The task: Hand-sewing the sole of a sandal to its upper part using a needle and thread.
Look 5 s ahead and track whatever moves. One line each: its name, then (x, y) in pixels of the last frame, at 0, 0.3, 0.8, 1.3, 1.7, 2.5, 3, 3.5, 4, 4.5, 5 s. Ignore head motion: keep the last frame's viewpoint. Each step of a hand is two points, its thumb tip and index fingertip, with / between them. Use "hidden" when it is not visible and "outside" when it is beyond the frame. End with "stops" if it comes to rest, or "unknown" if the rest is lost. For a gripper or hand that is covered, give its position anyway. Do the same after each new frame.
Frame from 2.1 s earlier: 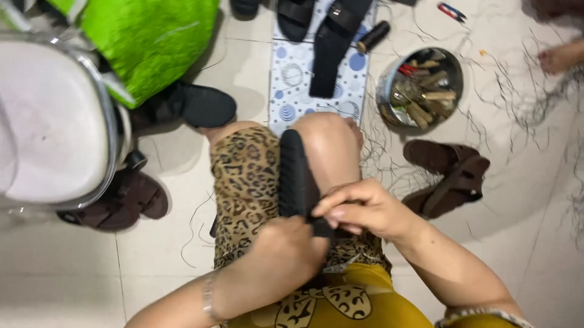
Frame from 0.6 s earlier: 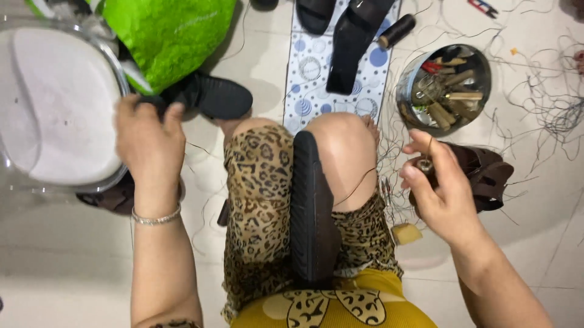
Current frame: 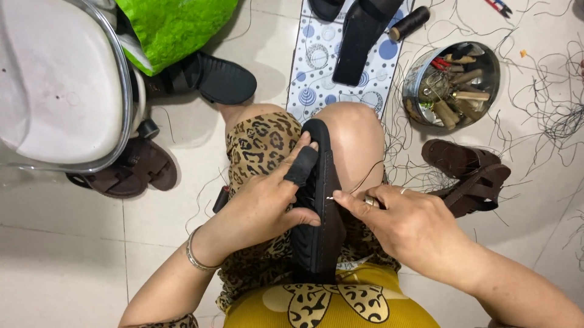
sewing awl with hooked needle: (363, 200) (322, 193) (355, 202) (419, 255) (404, 232) hidden hidden (386, 200) (368, 202) (342, 196) (433, 213)
dark sewing thread: (369, 175) (369, 175) (371, 176) (365, 179) (365, 179) (363, 192) (365, 166) (364, 189) (369, 185) (380, 167) (365, 185)
left hand: (313, 223)/(312, 149) (322, 218)/(297, 179) (322, 219)/(311, 219) (287, 191)/(280, 161) (296, 195)/(294, 164) (305, 235)/(311, 245) (231, 35)/(271, 38) (255, 150)/(247, 126) (314, 222)/(314, 144) (273, 237)/(276, 228) (281, 185)/(283, 166)
right hand: (374, 216)/(341, 194) (334, 200)/(338, 188) (363, 201)/(356, 180) (406, 272)/(410, 279) (376, 242)/(374, 245) (529, 136)/(551, 102) (362, 216)/(360, 233) (396, 208)/(378, 183) (380, 220)/(343, 196) (346, 204)/(347, 179) (426, 229)/(408, 186)

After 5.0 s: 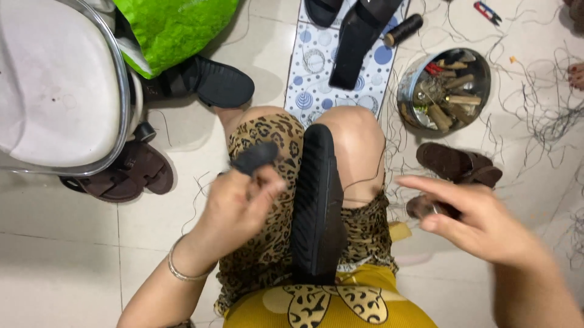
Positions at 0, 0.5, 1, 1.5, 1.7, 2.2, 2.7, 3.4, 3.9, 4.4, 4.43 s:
sewing awl with hooked needle: (429, 209) (346, 197) (383, 183) (423, 168) (441, 161) (361, 195) (369, 194) (340, 190) (413, 234) (393, 222) (398, 216)
dark sewing thread: (361, 182) (372, 174) (356, 189) (349, 182) (358, 167) (369, 176) (369, 176) (371, 171) (361, 179) stops
left hand: (279, 183)/(281, 164) (294, 194)/(300, 175) (284, 207)/(299, 205) outside/(211, 9) (174, 57)/(183, 80) (309, 214)/(313, 131) (318, 204)/(299, 175) (308, 197)/(303, 196) (269, 164)/(262, 131) (275, 179)/(276, 160) (276, 179)/(279, 160)
right hand: (422, 224)/(403, 183) (351, 188)/(349, 174) (519, 148)/(533, 114) (365, 198)/(378, 225) (412, 153)/(408, 140) (365, 208)/(338, 191) (380, 210)/(345, 183) (346, 195)/(341, 172) (398, 255)/(390, 263) (365, 227)/(360, 224) (365, 224)/(361, 221)

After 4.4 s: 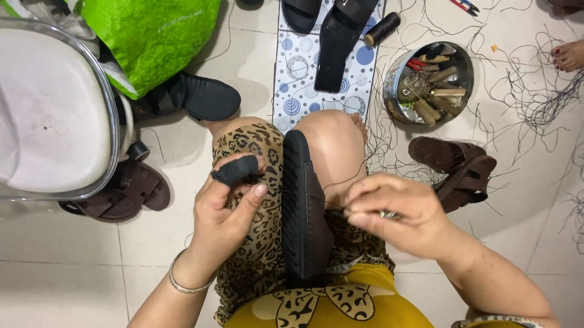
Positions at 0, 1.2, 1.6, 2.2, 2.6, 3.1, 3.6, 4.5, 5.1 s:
black-soled sandal with brown strap: (304, 206) (304, 206) (304, 206) (312, 217) (312, 195) (308, 219) (300, 215) (303, 202) (305, 206)
sewing awl with hooked needle: (385, 214) (357, 218) (351, 192) hidden hidden hidden (351, 208) (342, 200) (376, 212)
dark sewing thread: (345, 181) (351, 196) (324, 162) (361, 194) (361, 194) (361, 194) (361, 194) (345, 203) (335, 209)
left hand: (261, 186)/(262, 168) (273, 171)/(288, 155) (193, 56)/(218, 62) (321, 284)/(288, 249) (325, 257)/(298, 235) (284, 230)/(274, 207) (304, 223)/(298, 152) (291, 224)/(296, 217) (278, 224)/(269, 226)
right hand: (353, 224)/(349, 221) (344, 222)/(341, 215) (352, 182)/(357, 200) (324, 239)/(321, 202) (320, 225)/(324, 194) (389, 212)/(382, 184) (349, 218)/(326, 205) (344, 206)/(348, 182) (370, 218)/(365, 218)

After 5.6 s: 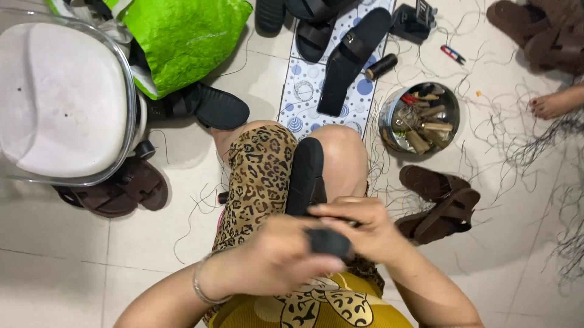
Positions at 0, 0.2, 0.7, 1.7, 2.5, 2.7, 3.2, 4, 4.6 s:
black-soled sandal with brown strap: (305, 191) (305, 191) (305, 191) (308, 194) (316, 191) (316, 197) (309, 195) stops
sewing awl with hooked needle: (345, 221) (411, 160) (341, 214) (348, 196) (338, 193) (337, 200) (382, 234) (362, 222) (349, 215)
dark sewing thread: (341, 192) (343, 189) (326, 203) (357, 173) (353, 159) (358, 176) (345, 176) (340, 172) (358, 186)
left hand: (335, 268)/(306, 271) (283, 175)/(282, 142) (319, 128)/(313, 138) (303, 207)/(305, 132) (265, 221)/(281, 209) (297, 214)/(304, 212) (248, 171)/(241, 137) (148, 103)/(125, 102) (300, 191)/(301, 179)
right hand: (323, 226)/(314, 211) (391, 145)/(393, 148) (339, 226)/(338, 221) (347, 209)/(325, 192) (338, 202)/(346, 178) (342, 202)/(342, 171) (361, 249)/(366, 253) (344, 174)/(344, 173) (339, 214)/(333, 211)

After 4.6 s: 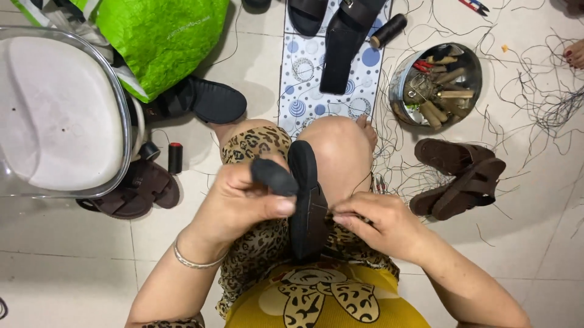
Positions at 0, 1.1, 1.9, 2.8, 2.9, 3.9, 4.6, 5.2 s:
sewing awl with hooked needle: (350, 217) (364, 207) (357, 199) (407, 196) (414, 196) hidden hidden hidden
dark sewing thread: (358, 188) (340, 150) (349, 152) (346, 168) (339, 170) (362, 159) (355, 179) (345, 168)
left hand: (290, 206)/(290, 193) (264, 160)/(236, 102) (316, 207)/(285, 182) (291, 192)/(286, 190) (274, 184)/(269, 179) (284, 204)/(274, 199) (280, 237)/(292, 233) (199, 16)/(231, 22)
right hand: (340, 217)/(333, 213) (360, 206)/(348, 191) (371, 215)/(333, 184) (418, 192)/(398, 162) (407, 210)/(390, 175) (367, 189)/(355, 178) (552, 124)/(565, 114) (386, 172)/(376, 212)

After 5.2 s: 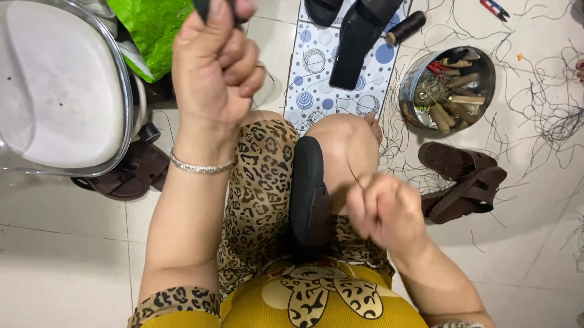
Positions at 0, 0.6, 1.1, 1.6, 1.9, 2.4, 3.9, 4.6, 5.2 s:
black-soled sandal with brown strap: (309, 191) (311, 199) (317, 198) (314, 202) (310, 207) (310, 198) stops
sewing awl with hooked needle: hidden (353, 197) (367, 201) (337, 190) (336, 193) hidden (525, 121) (368, 221) hidden
dark sewing thread: (350, 169) (360, 180) (360, 180) (357, 180) (355, 180) (352, 180) (357, 179) (279, 140) (342, 179)
left hand: (212, 3)/(244, 11) (304, 209)/(290, 176) (317, 206)/(291, 183) (322, 205)/(296, 182) (292, 186)/(275, 190) (301, 192)/(296, 191) (284, 219)/(288, 225) outside (148, 23)/(163, 50)
right hand: (392, 176)/(379, 216) (360, 212)/(336, 193) (385, 216)/(341, 186) (350, 197)/(343, 187) (341, 194)/(337, 160) (442, 209)/(425, 174) (511, 104)/(509, 109) (341, 231)/(339, 210) (386, 151)/(379, 163)

